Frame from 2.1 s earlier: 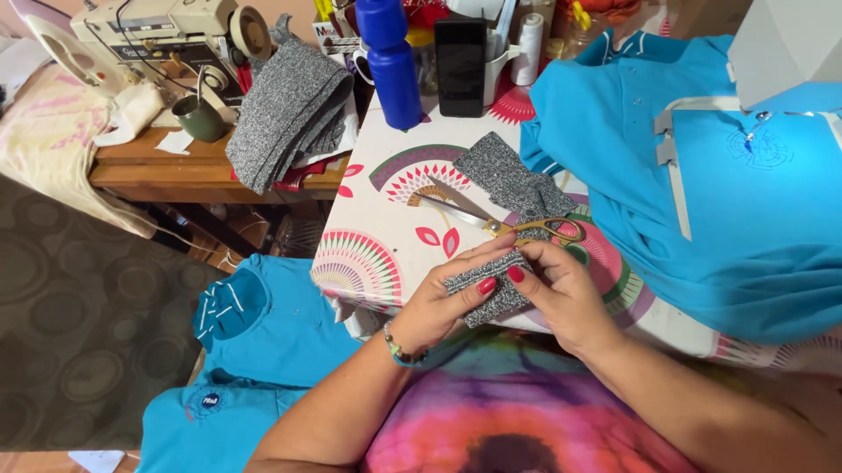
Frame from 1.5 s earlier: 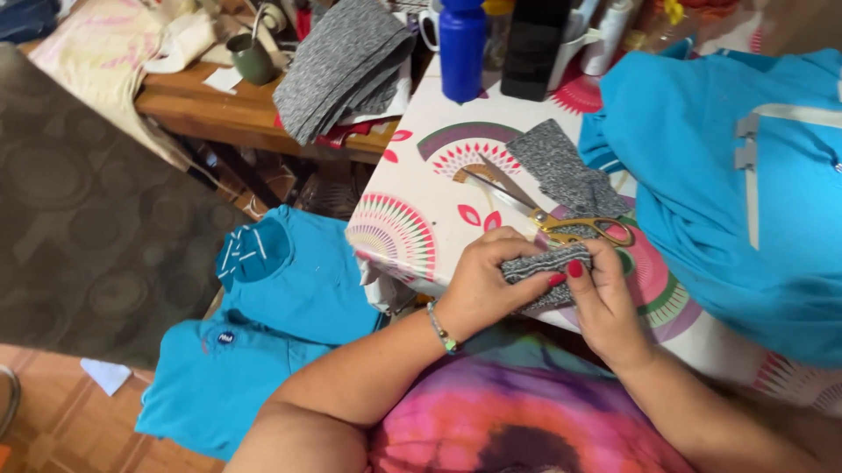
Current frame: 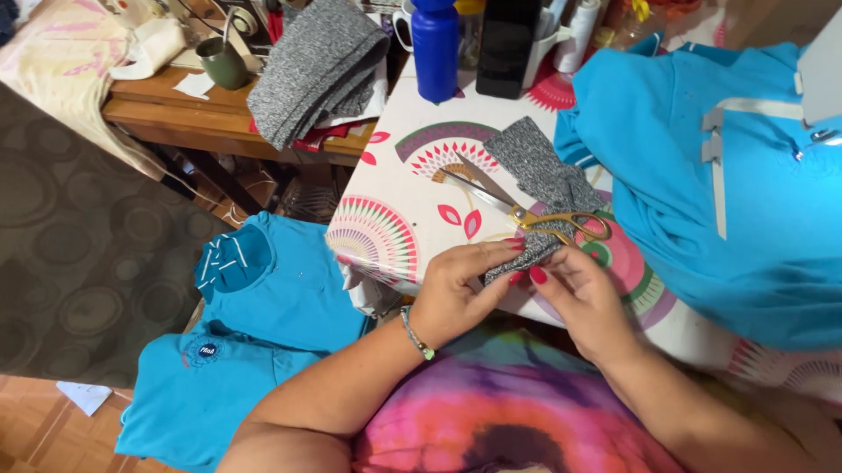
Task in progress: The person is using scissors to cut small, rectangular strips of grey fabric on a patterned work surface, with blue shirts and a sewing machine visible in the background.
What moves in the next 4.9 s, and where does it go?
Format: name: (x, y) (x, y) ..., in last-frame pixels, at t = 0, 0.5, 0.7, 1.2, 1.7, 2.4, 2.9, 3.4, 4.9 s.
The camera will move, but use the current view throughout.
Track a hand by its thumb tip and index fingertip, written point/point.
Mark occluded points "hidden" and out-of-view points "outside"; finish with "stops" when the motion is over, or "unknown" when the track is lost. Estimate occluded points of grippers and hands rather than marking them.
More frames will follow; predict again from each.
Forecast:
long rectangular grey fabric strip: (521, 260) (523, 260) (527, 262) (520, 266) (511, 278) (472, 243) (453, 271) (460, 268) (456, 249)
left hand: (519, 273)/(523, 252) (508, 271)/(514, 252) (524, 278)/(534, 258) (521, 282)/(529, 260) (515, 285)/(513, 266) (351, 210)/(353, 189) (334, 237)/(354, 233) (402, 230)/(420, 220) (482, 313)/(490, 251)
right hand: (530, 274)/(533, 270) (530, 273)/(533, 266) (528, 274)/(533, 265) (528, 279)/(532, 274) (526, 283)/(535, 276) (596, 270)/(597, 252) (595, 294)/(564, 288) (551, 268)/(531, 255) (542, 324)/(531, 263)

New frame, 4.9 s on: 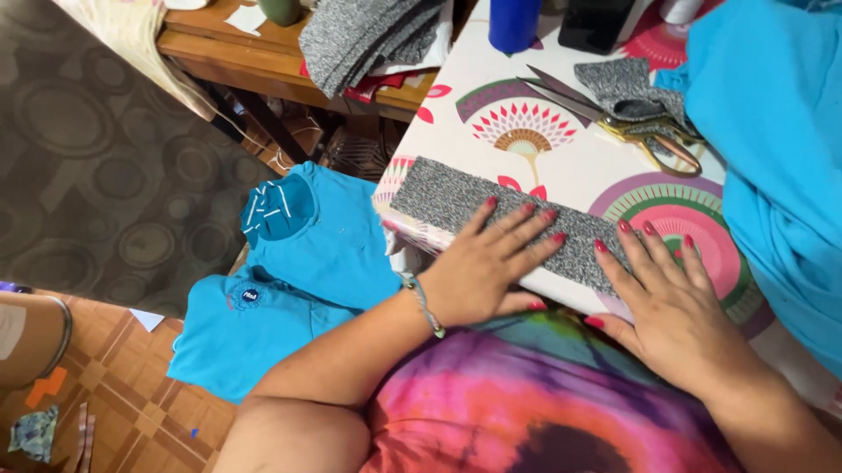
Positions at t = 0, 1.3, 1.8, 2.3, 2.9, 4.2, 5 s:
long rectangular grey fabric strip: (516, 226) (529, 229) (569, 205) (559, 250) (548, 230) (533, 222) (542, 229)
left hand: (539, 303)/(557, 234) (454, 217)/(434, 180) (582, 240)/(566, 206) (514, 259)/(497, 208) (495, 258)/(502, 205) (640, 436)/(671, 390) (552, 246)/(557, 192)
right hand: (601, 320)/(601, 252) (601, 335)/(616, 257) (637, 252)/(607, 226) (602, 295)/(599, 261) (626, 328)/(629, 276) (654, 321)/(650, 262) (655, 294)/(630, 258)

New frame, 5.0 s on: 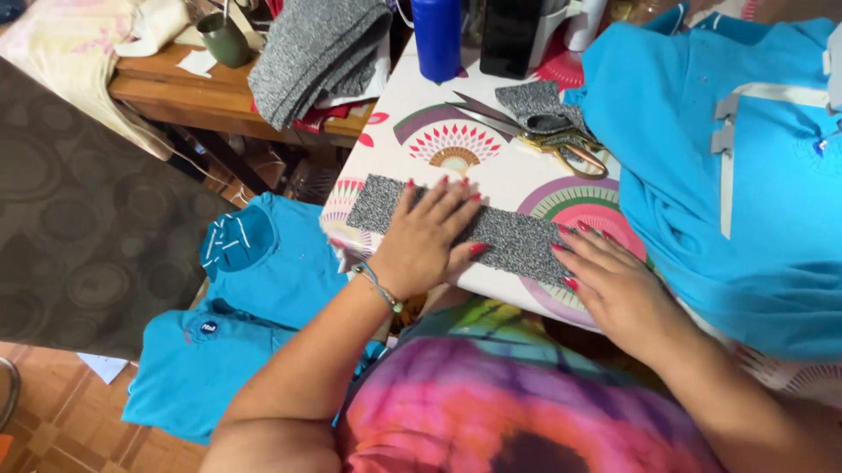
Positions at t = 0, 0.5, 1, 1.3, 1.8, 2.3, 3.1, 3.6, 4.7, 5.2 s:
long rectangular grey fabric strip: (476, 233) (467, 217) (487, 216) (534, 198) stops
left hand: (483, 246)/(483, 197) (418, 224)/(403, 174) (468, 222)/(472, 188) (474, 230)/(471, 183) (472, 228)/(466, 180) (470, 224)/(464, 179) (471, 222)/(463, 183) stops
right hand: (575, 281)/(551, 251) (570, 281)/(552, 239) (583, 299)/(574, 251) (590, 300)/(579, 247) (587, 307)/(575, 260) (586, 312)/(569, 270) stops

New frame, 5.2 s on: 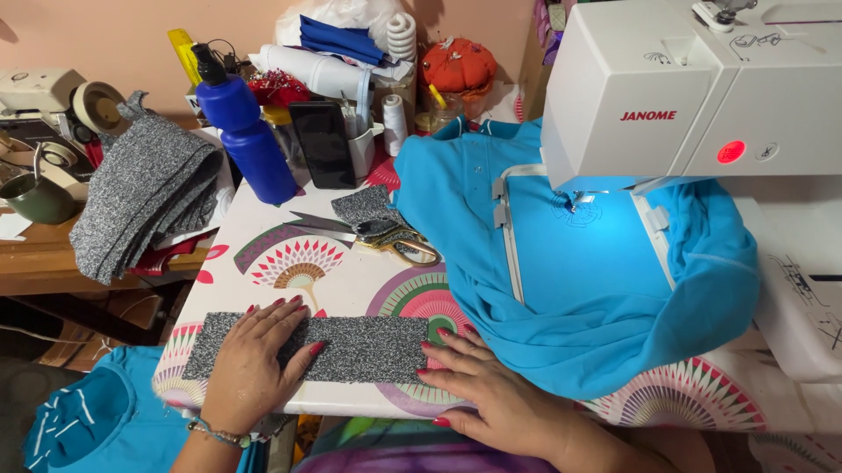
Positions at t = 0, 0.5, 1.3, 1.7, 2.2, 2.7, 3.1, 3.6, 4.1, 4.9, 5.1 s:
left hand: (319, 347)/(306, 310) (318, 347)/(305, 310) (319, 347)/(306, 310) (318, 347)/(305, 310) (319, 347)/(305, 310) (561, 301)/(548, 230) (603, 272)/(557, 207) (591, 263)/(550, 206) (601, 262)/(553, 209) (559, 303)/(540, 242) (460, 305)/(456, 269)

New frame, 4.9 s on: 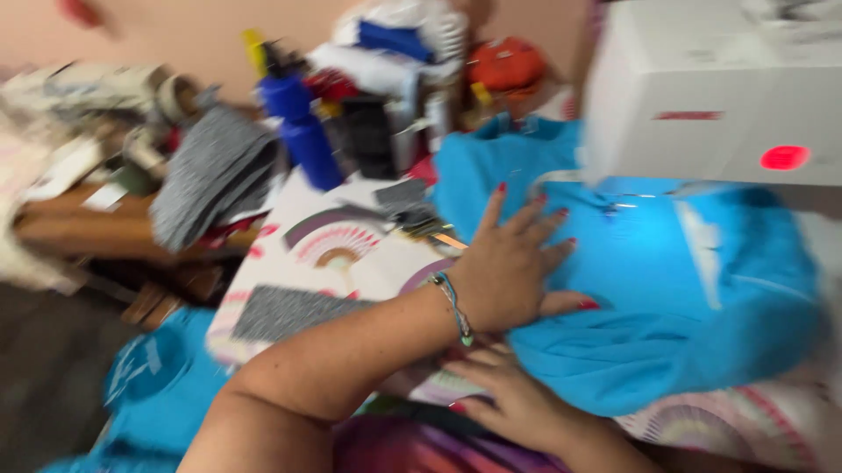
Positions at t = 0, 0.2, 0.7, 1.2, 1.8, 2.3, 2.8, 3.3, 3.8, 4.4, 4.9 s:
wide tapered grey fabric piece: (403, 197) (403, 197) (403, 195) (416, 157) (454, 344) (483, 374) (486, 387) (437, 389) (423, 343) (429, 361) (529, 442)
narrow pointed grey fabric scrap: (420, 215) (420, 215) (421, 216) (399, 188) (377, 340) (365, 352) (296, 239) stops
left hand: (584, 306)/(571, 244) (484, 299)/(483, 263) (410, 237)/(420, 193) (389, 151)/(389, 141) (382, 323)/(403, 307) (392, 352)/(397, 315) (376, 334)/(376, 273) (428, 388)/(442, 392) (377, 338)/(379, 326) (351, 337)/(353, 317) (358, 331)/(348, 287)
right hand: (458, 403)/(439, 369) (460, 405)/(436, 368) (458, 401)/(437, 362) (457, 402)/(438, 364) (453, 372)/(460, 324) (495, 363)/(487, 339) (508, 367)/(506, 337) (446, 423)/(478, 320) (475, 400)/(480, 370) (503, 391)/(502, 366) (571, 429)/(555, 393)

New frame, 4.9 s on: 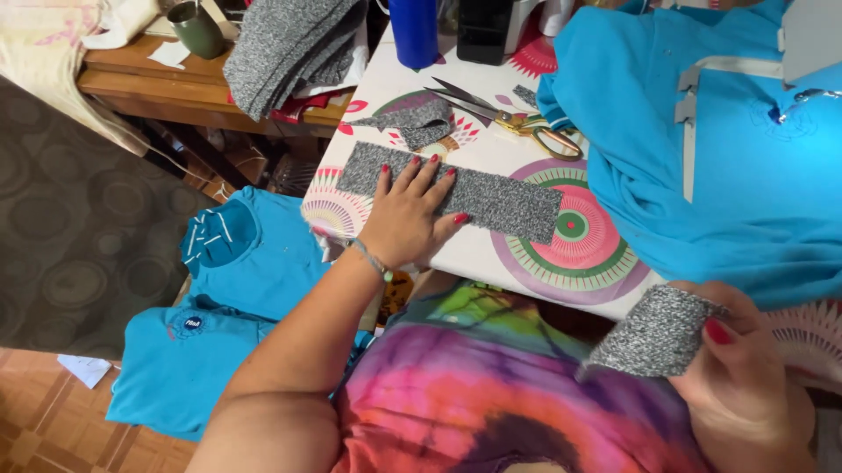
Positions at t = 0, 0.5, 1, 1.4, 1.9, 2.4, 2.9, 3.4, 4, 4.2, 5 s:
long rectangular grey fabric strip: (450, 193) (443, 149) stops
wide tapered grey fabric piece: (651, 335) (674, 249) (477, 215) (484, 222) (488, 221) (491, 220) (491, 221) (487, 225) (487, 226) (481, 219) (474, 223)
left hand: (464, 216)/(452, 171) (455, 164)/(448, 126) (406, 192)/(415, 172) (457, 218)/(467, 201) (460, 221)/(470, 207) (464, 230)/(471, 211) (462, 233)/(469, 213) (457, 237)/(468, 217) (454, 237)/(466, 213) (457, 238)/(447, 161) (453, 218)/(468, 201)
right hand: (708, 327)/(692, 293) (715, 240)/(719, 233) (498, 201)/(497, 192) (511, 223)/(526, 201) (515, 232)/(528, 202) (527, 231)/(536, 197) (527, 233)/(535, 198) (515, 238)/(519, 212) (509, 241)/(517, 220) (504, 229)/(514, 206) (495, 239)/(502, 194)

